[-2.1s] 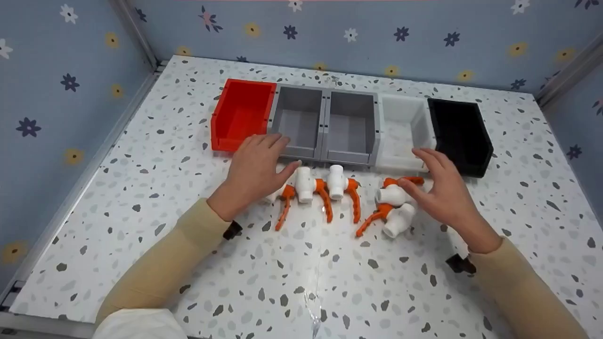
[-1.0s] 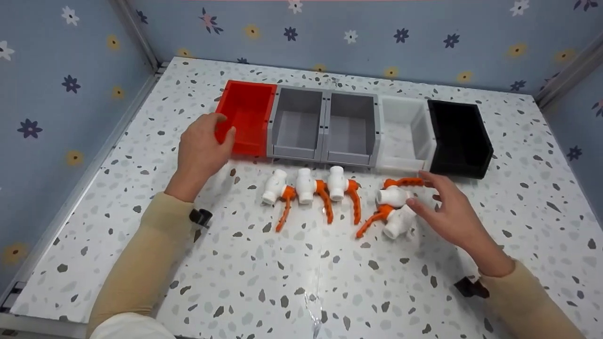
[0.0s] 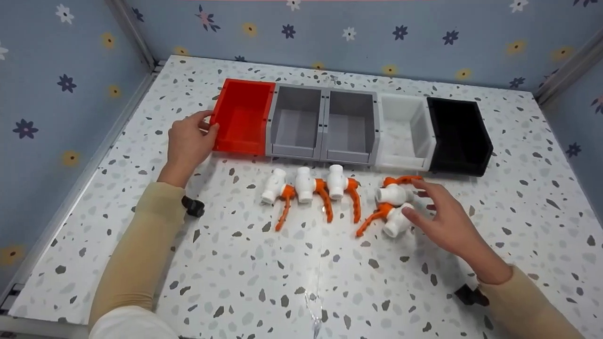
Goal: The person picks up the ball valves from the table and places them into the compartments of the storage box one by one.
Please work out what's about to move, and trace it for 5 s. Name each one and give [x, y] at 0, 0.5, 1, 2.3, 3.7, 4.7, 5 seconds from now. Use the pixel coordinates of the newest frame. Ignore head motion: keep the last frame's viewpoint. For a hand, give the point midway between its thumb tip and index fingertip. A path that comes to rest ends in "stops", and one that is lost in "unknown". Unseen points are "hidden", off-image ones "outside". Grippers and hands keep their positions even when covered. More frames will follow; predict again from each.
white ball valve with orange handle: [395, 219] [395, 219] [395, 218] [415, 196] [475, 143] [460, 136] [452, 135]
right hand: [400, 190] [394, 206] [389, 214] [408, 194] [466, 140] [447, 135] [442, 136]

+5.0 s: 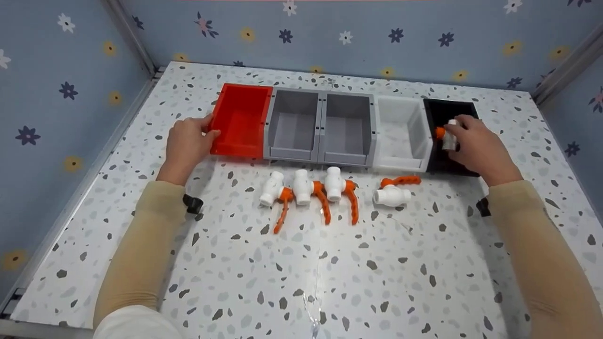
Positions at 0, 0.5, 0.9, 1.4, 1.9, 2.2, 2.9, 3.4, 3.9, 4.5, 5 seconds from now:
right hand: [439, 137] [435, 136] [434, 132] [435, 129] [442, 126] [444, 125] [427, 137] [407, 162] [386, 186] [377, 194] [377, 195]

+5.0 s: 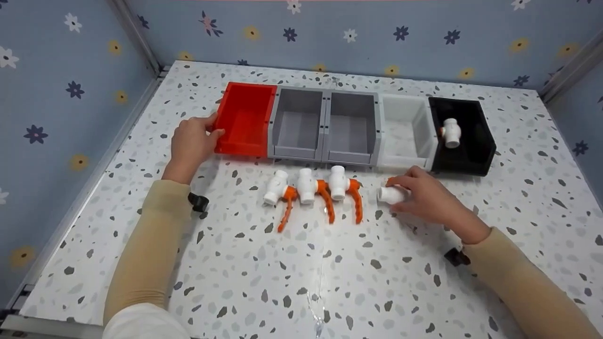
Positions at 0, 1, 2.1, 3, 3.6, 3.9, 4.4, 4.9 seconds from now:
white ball valve with orange handle: [392, 193] [403, 170] [411, 117] [400, 112] [399, 115] [395, 120] stops
right hand: [382, 194] [393, 168] [397, 115] [392, 109] [393, 116] [390, 125] [390, 126] [387, 135]

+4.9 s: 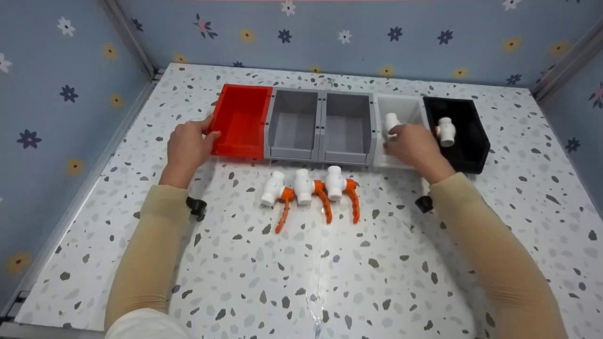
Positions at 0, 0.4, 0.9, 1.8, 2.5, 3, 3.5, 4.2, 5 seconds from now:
white ball valve with orange handle: [337, 184] [337, 184] [337, 184] [337, 184] [337, 184] [336, 183] [339, 180] [351, 139] [350, 106]
right hand: [383, 134] [384, 138] [387, 139] [367, 147] [331, 175] [325, 177] [327, 175] [342, 134] [343, 101]

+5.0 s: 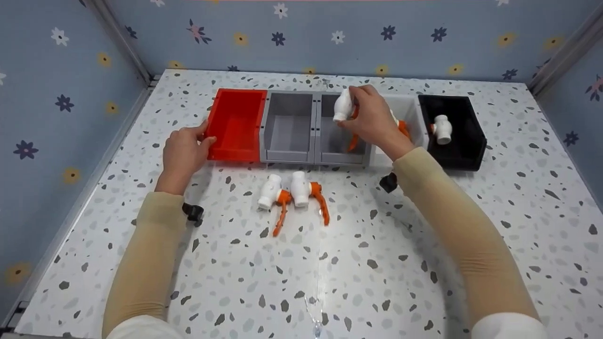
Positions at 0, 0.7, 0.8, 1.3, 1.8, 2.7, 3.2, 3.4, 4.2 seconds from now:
white ball valve with orange handle: [345, 106] [340, 117] [339, 122] [341, 117] [340, 121] stops
right hand: [338, 102] [335, 114] [336, 118] [337, 122] [339, 121] [336, 112] [322, 139] [310, 155] [293, 183]

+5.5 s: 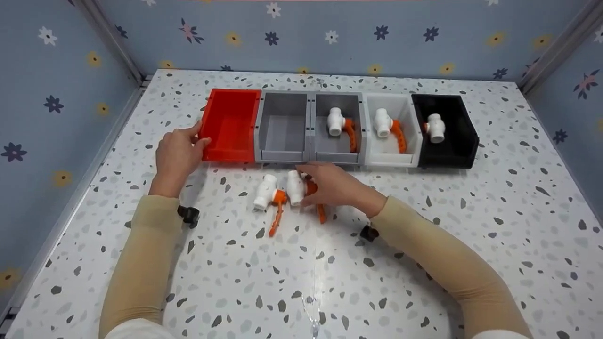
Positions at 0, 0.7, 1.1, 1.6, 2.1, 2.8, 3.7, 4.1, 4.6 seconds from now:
left hand: [198, 125] [197, 126] [197, 126] [197, 125] [196, 126] [201, 117] [287, 167] [300, 181] [298, 186]
right hand: [291, 180] [353, 142] [424, 119] [464, 124] [463, 130] stops

